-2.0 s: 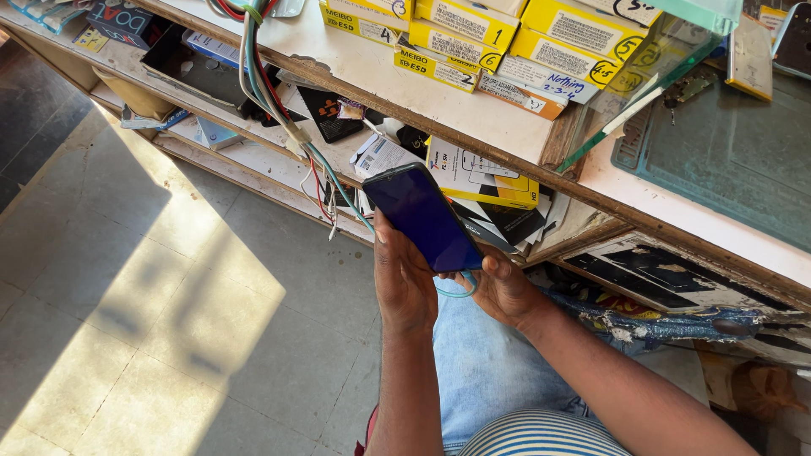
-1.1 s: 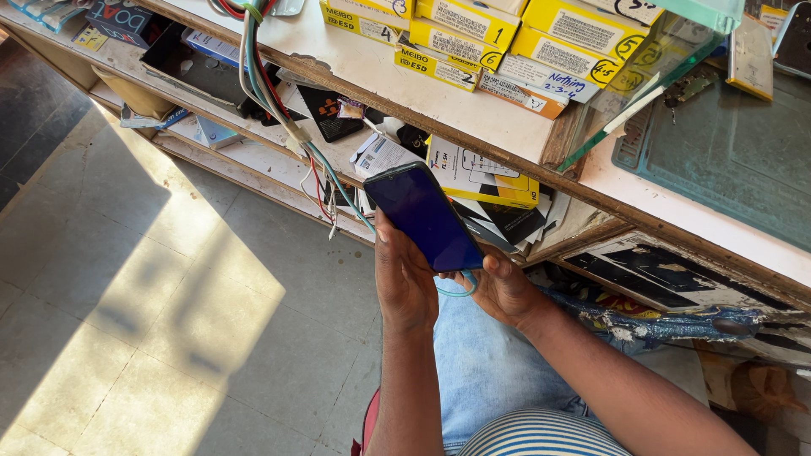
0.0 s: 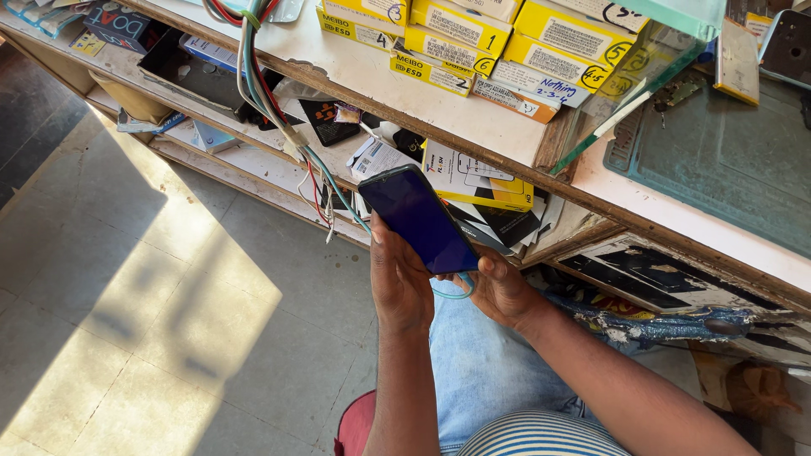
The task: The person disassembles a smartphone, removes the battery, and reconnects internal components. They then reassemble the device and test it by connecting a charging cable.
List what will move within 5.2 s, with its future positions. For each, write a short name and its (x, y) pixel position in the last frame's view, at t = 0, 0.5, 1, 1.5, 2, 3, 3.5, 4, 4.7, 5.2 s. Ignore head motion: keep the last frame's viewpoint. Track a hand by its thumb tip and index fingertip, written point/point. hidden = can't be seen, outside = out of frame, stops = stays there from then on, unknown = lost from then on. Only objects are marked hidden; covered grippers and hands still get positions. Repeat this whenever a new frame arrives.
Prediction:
teal charging cable: (342, 200) (343, 200) (343, 199) (343, 201) (344, 202) (342, 198) (340, 197) (341, 192) (340, 190) (334, 180)
left hand: (375, 235)/(389, 194) (374, 235)/(392, 196) (374, 235)/(392, 197) (377, 235)/(392, 194) (379, 235)/(392, 192) (390, 230)/(395, 191) (390, 229)/(396, 190) (403, 227)/(393, 189) (393, 230)/(393, 187) (388, 230)/(392, 187)

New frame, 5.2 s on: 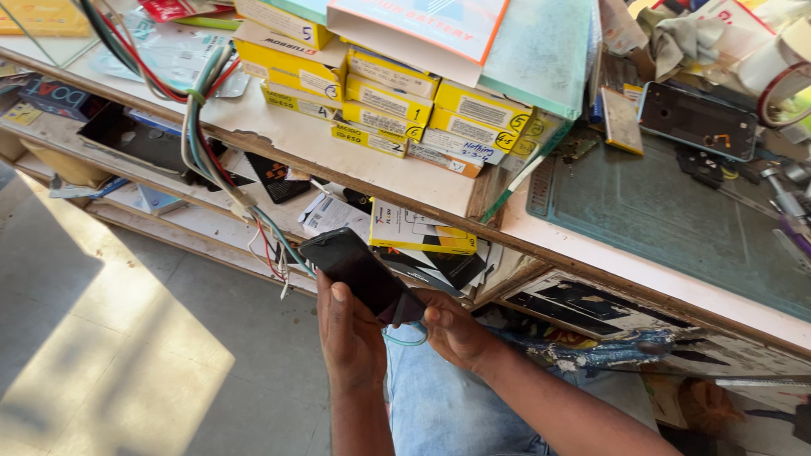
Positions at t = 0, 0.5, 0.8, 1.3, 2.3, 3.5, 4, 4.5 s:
black smartphone with open back: (362, 276) (367, 277) (369, 276) (363, 278) (353, 306) (336, 314) (346, 301) (369, 285)
teal charging cable: (286, 243) (293, 252) (294, 249) (294, 256) (297, 238) (301, 285) stops
left hand: (338, 288)/(342, 246) (327, 289)/(341, 247) (339, 288)/(342, 248) (407, 284)/(362, 250) (367, 332)/(337, 241) (332, 340)/(331, 262) (352, 328)/(346, 258) (384, 314)/(380, 247)
right hand: (437, 312)/(395, 303) (437, 313)/(394, 303) (440, 314)/(396, 307) (437, 321)/(395, 290) (422, 357)/(414, 304) (411, 364)/(417, 304) (411, 375)/(398, 283) (406, 348)/(389, 274)

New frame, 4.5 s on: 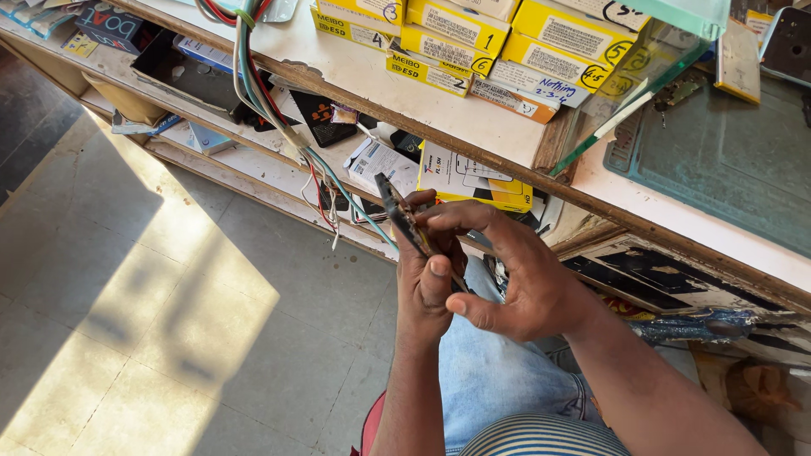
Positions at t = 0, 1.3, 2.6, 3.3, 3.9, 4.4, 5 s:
black smartphone with open back: (416, 233) (441, 230) (444, 227) (442, 229) (445, 229) (447, 230) (459, 229)
left hand: (435, 264)/(428, 194) (452, 250)/(413, 195) (474, 234)/(420, 204) (473, 227)/(417, 192) (494, 241)/(435, 204) (505, 254)/(431, 198) (514, 279)/(442, 202)
right hand: (454, 302)/(442, 222) (467, 257)/(471, 209) (479, 267)/(474, 213) (477, 274)/(475, 223) (481, 280)/(476, 222) (484, 280)/(479, 220) (493, 265)/(491, 221)

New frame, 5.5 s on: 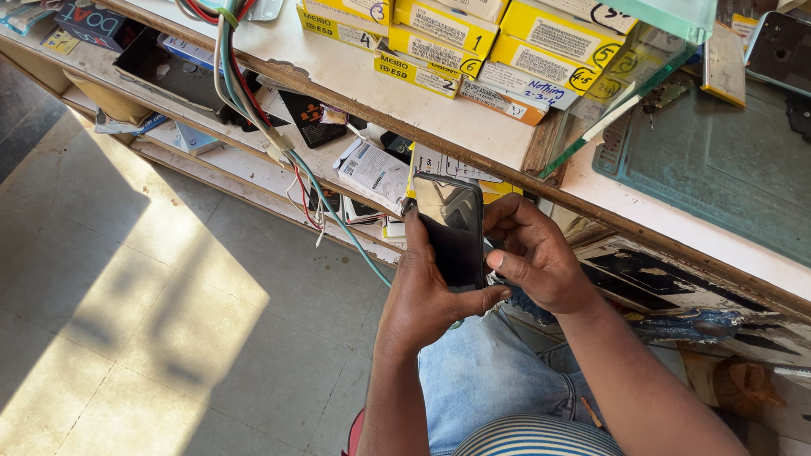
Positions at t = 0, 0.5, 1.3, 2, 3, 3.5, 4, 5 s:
left hand: (510, 297)/(436, 198) (510, 295)/(438, 201) (507, 294)/(432, 200) (505, 292)/(425, 201) (505, 297)/(421, 202) stops
right hand: (494, 260)/(483, 224) (493, 259)/(492, 228) (496, 260)/(498, 228) (491, 256)/(492, 226) (492, 262)/(506, 235) stops

